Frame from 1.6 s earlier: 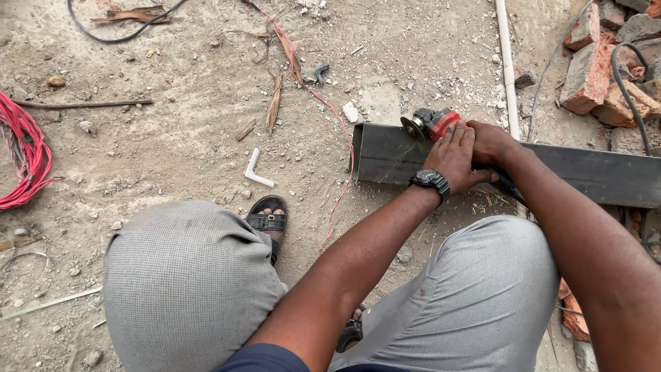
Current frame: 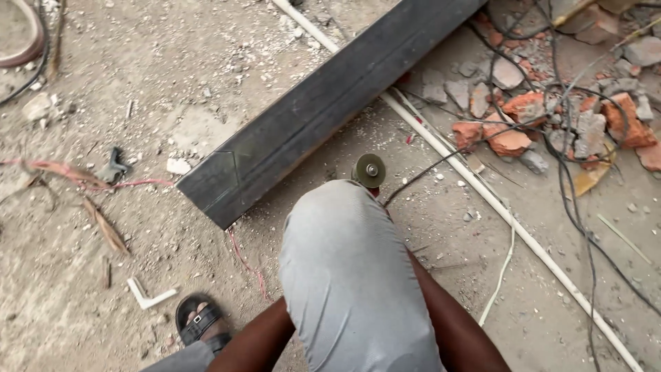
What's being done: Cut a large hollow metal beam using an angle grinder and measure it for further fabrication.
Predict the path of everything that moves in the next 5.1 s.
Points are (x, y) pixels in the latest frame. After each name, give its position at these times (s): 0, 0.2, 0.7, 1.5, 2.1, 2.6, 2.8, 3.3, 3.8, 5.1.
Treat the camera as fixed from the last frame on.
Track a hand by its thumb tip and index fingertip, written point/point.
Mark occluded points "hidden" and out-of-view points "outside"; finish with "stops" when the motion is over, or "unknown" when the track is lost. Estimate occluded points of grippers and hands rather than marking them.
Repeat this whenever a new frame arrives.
red and black angle grinder: (373, 190) (401, 217) (472, 258) (458, 243) stops
long hollow square steel beam: (356, 77) (356, 77) (356, 77) (335, 103) (342, 100) (331, 99) stops
thin pink-red wire: (165, 183) (165, 183) (165, 183) (165, 183) (195, 249) (40, 361) (32, 369) outside stops
left hand: (346, 194)/(339, 179) (286, 178)/(277, 171) (146, 171)/(145, 184) (197, 220)/(212, 216) (254, 240)/(221, 230) outside/(69, 355) outside (139, 145)/(126, 132) (132, 104)/(129, 100) unknown
right hand: (361, 212)/(365, 203) (388, 232)/(394, 217) (458, 258)/(461, 249) (425, 284)/(464, 241) (318, 168)/(278, 117) (318, 167)/(275, 115) (317, 170)/(275, 116) (316, 166)/(272, 111) (313, 164)/(273, 111) (259, 118)/(247, 91)

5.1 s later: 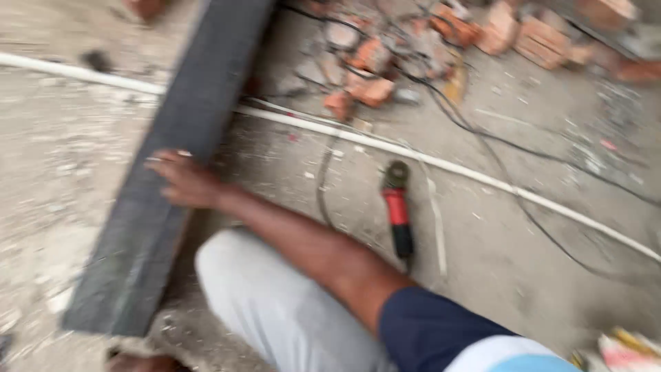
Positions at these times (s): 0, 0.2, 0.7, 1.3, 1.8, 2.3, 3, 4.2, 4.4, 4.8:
long hollow square steel beam: (201, 98) (224, 105) (236, 107) (210, 94) (198, 79) (178, 86) (178, 100) (198, 129) (199, 140) (201, 144)
small white chalk stick: hidden hidden hidden hidden hidden hidden hidden hidden (143, 176) (127, 243)
right hand: (176, 186)/(150, 168) (232, 227)/(179, 189) (231, 222)/(160, 187) (194, 199)/(127, 164) (137, 207)/(128, 159) (88, 221)/(105, 174) (69, 213)/(87, 171) (138, 214)/(119, 179) (109, 199)/(99, 197) (106, 268)/(97, 256)

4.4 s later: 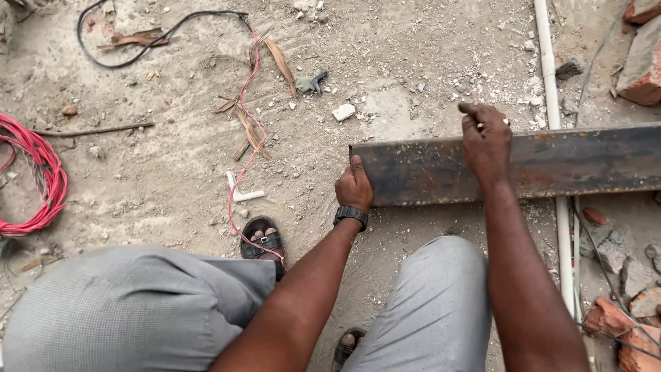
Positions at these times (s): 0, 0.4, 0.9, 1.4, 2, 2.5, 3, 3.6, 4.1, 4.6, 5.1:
long hollow square steel beam: (542, 163) (536, 165) (528, 167) (526, 165) (536, 169) stops
small white chalk stick: (480, 126) (409, 137) (380, 148) (374, 148) (369, 161) (369, 189) hidden hidden (382, 156) (377, 178) (374, 207)
right hand: (463, 116)/(459, 106) (403, 141)/(409, 129) (383, 152)/(387, 146) (379, 149)/(382, 147) (378, 162)/(379, 159) (379, 189)/(382, 187) (385, 223)/(387, 220) (385, 155)/(385, 146) (383, 154)/(383, 148) (384, 177)/(385, 173) (384, 202)/(386, 198)

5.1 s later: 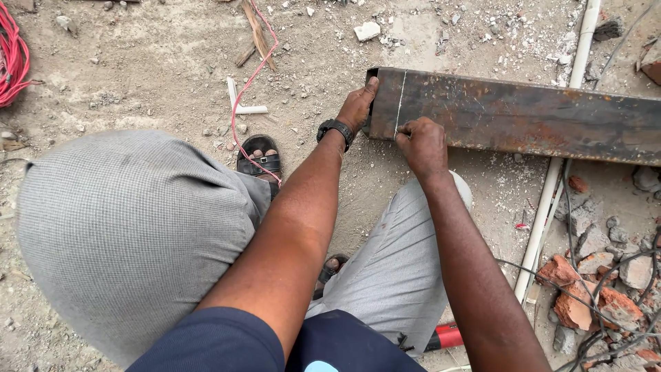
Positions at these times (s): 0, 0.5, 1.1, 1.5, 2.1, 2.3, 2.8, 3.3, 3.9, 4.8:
red and black angle grinder: (448, 336) (448, 336) (448, 336) (514, 369) outside outside outside (569, 326) (472, 276) (471, 254)
long hollow square steel beam: (558, 122) (558, 122) (597, 134) (621, 133) (654, 135) outside (643, 206) stops
small white chalk stick: (400, 132) (474, 147) (527, 251) (537, 261) (537, 261) (537, 261) (537, 261) hidden hidden hidden
left hand: (374, 79)/(383, 94) (374, 85)/(385, 97) (384, 75)/(379, 82) (399, 74)/(398, 86) (409, 74)/(403, 85) (418, 98)/(403, 82) (492, 344)/(530, 307) (490, 269)/(485, 242) (473, 304)/(535, 255) (473, 304)/(527, 239)
right hand: (401, 136)/(403, 131) (456, 149)/(461, 143) (496, 246)/(503, 247) (461, 335)/(474, 331) unknown

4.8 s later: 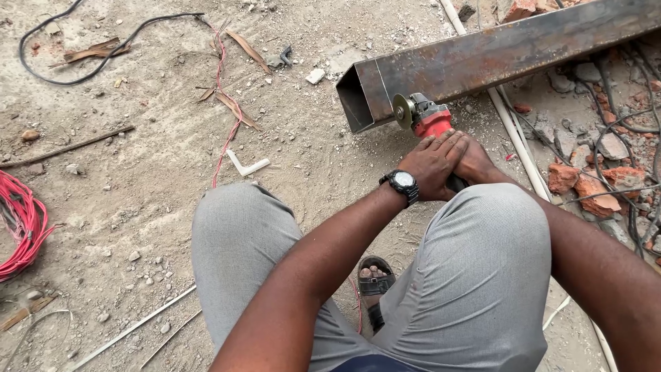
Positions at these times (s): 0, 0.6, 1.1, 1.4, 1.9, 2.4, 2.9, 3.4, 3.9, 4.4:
red and black angle grinder: (436, 127) (436, 124) (438, 124) (440, 119) (437, 121) (438, 118) (436, 113) (430, 104) (448, 121) (452, 133)
left hand: (466, 201)/(464, 137) (465, 200)/(463, 134) (466, 199)/(462, 132) (464, 195)/(456, 127) (399, 139)/(365, 121) (406, 143)/(373, 125) (406, 142)/(375, 126) (404, 140)/(375, 127) (479, 198)/(480, 129) (480, 207)/(474, 140)
right hand: (444, 153)/(443, 148) (446, 154)/(447, 146) (447, 151)/(446, 143) (446, 148)/(443, 139) (433, 152)/(446, 139) (434, 149)/(446, 135) (433, 143)/(445, 129) (426, 136)/(440, 121) (448, 148)/(445, 144) (460, 166)/(454, 146)

